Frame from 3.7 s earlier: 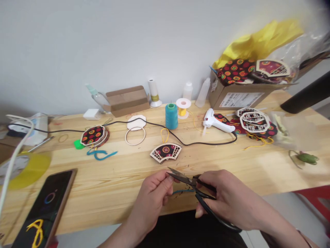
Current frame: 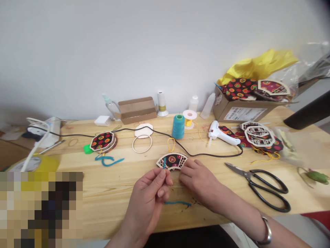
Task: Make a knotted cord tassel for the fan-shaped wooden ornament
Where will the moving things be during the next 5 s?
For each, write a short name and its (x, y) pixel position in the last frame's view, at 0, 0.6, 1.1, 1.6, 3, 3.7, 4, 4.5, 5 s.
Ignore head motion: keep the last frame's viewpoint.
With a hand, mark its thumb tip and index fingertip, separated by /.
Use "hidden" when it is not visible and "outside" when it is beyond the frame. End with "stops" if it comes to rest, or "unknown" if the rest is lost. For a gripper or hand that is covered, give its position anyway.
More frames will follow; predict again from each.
teal cord: (166, 200) (166, 167) (167, 170) (170, 169) (178, 171) (176, 202) (177, 171) stops
left hand: (168, 171)/(169, 175) (170, 173)/(171, 178) (170, 177)/(171, 182) (174, 172)/(175, 175) (182, 174)/(183, 174) (177, 173)/(181, 174) (178, 174)/(183, 173) (176, 173)/(182, 173) (178, 175)/(183, 173)
right hand: (182, 182)/(184, 185) (196, 146)/(198, 153) outside unknown

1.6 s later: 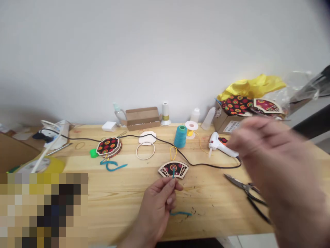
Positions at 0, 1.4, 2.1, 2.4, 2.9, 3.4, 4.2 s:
teal cord: (173, 176) (181, 179) (178, 210) (179, 179) (179, 179) (180, 180) (186, 210)
left hand: (177, 180)/(178, 183) (184, 182)/(185, 182) (179, 181)/(183, 182) (180, 183)/(185, 182) (179, 182)/(184, 182) (181, 184)/(185, 182) (188, 194)/(192, 202)

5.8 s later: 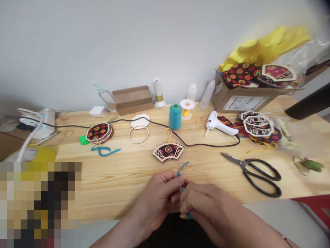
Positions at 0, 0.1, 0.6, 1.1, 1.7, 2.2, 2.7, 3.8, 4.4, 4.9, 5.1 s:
teal cord: (181, 187) (182, 189) (177, 191) (182, 205) (187, 193) (186, 193) (179, 202) (177, 203) (178, 190) (183, 184) (186, 187)
left hand: (186, 176)/(187, 190) (184, 172)/(187, 183) (180, 169)/(183, 174) (182, 170)/(183, 176) (186, 174)/(187, 183) (185, 174)/(183, 184) (180, 166)/(181, 176) (178, 171)/(180, 180) (177, 185)/(182, 196) (179, 187)/(185, 199) (182, 189)/(188, 201)
right hand: (192, 210)/(183, 221) (193, 214)/(184, 225) outside (196, 218)/(192, 224) (192, 163)/(183, 156) (198, 165)/(186, 166) (201, 144)/(193, 134) (184, 145)/(185, 148) (171, 118)/(169, 124) (185, 147)/(179, 144) (184, 153)/(180, 154)

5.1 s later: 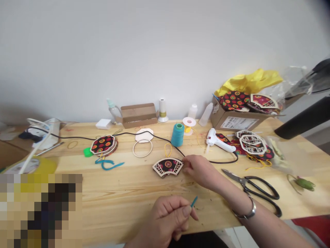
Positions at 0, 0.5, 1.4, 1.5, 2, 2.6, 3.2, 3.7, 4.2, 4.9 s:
teal cord: (193, 203) (191, 203) (180, 221) (179, 223) (175, 219) (175, 228) (189, 195) (185, 191) (182, 199) (172, 223)
fan-shaped wooden ornament: (168, 165) (163, 168) (163, 164) (163, 164) (163, 164) (163, 164) (157, 164) stops
left hand: (191, 205)/(196, 219) (189, 205)/(194, 220) (181, 194)/(185, 205) (179, 193)/(183, 203) (175, 186)/(178, 194) (182, 188)/(186, 196) (188, 198)/(193, 210) (186, 190)/(189, 202) (184, 185)/(190, 186) (181, 181)/(183, 183)
right hand: (188, 168)/(184, 169) (179, 183)/(170, 171) (178, 136)/(178, 143) (177, 130)/(175, 137) (187, 86)/(184, 91) (214, 163)/(209, 164) (180, 169)/(176, 160) (188, 190)/(184, 183) (190, 179)/(191, 185) (255, 188)/(250, 181)

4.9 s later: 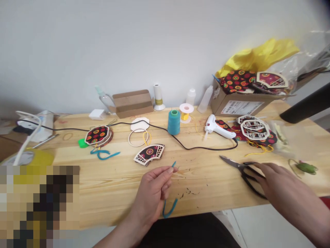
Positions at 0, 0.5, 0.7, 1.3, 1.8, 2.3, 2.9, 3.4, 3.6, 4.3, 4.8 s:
black-handled scissors: (249, 173) (254, 177) (253, 190) (207, 203) (205, 197) (216, 216) (243, 177) (250, 168) stops
teal cord: (164, 209) (163, 209) (165, 209) (163, 211) (165, 214) (162, 199) (163, 195) (166, 200) (171, 202) (170, 195) (175, 191)
left hand: (175, 169)/(177, 170) (173, 168)/(175, 169) (175, 168)/(177, 169) (173, 170)/(177, 172) (176, 173)/(181, 176) (164, 162)/(167, 165) (153, 157)/(171, 164) (159, 166)/(175, 167) (174, 171)/(178, 168) (176, 160)/(179, 170) (184, 160)/(184, 172)
right hand: (252, 173)/(248, 166) (258, 182)/(255, 175) (243, 199)/(237, 185) (199, 220)/(205, 216) (190, 205)/(194, 208) (220, 239)/(229, 225) (254, 181)/(240, 172) (215, 177)/(215, 182) (211, 171)/(211, 179) (191, 174)/(187, 183) (194, 146)/(192, 151)

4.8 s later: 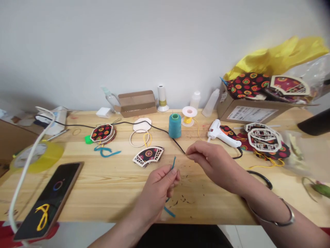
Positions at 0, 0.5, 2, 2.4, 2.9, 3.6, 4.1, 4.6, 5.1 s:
teal cord: (167, 200) (175, 184) (177, 175) (177, 180) (178, 177) (183, 184) (186, 175) (180, 184) (175, 196)
left hand: (180, 168)/(179, 181) (182, 157)/(184, 170) (181, 177)/(182, 193) (182, 181)/(183, 198) (183, 178)/(183, 195) (184, 181)/(188, 194) (173, 174)/(179, 171) (181, 183)/(181, 202) (177, 176)/(179, 183)
right hand: (193, 154)/(189, 159) (199, 157)/(197, 166) (179, 172)/(184, 181) (178, 174)/(183, 187) (181, 177)/(181, 187) (185, 176)/(190, 182) (203, 169)/(205, 177) (178, 209)/(174, 220) outside

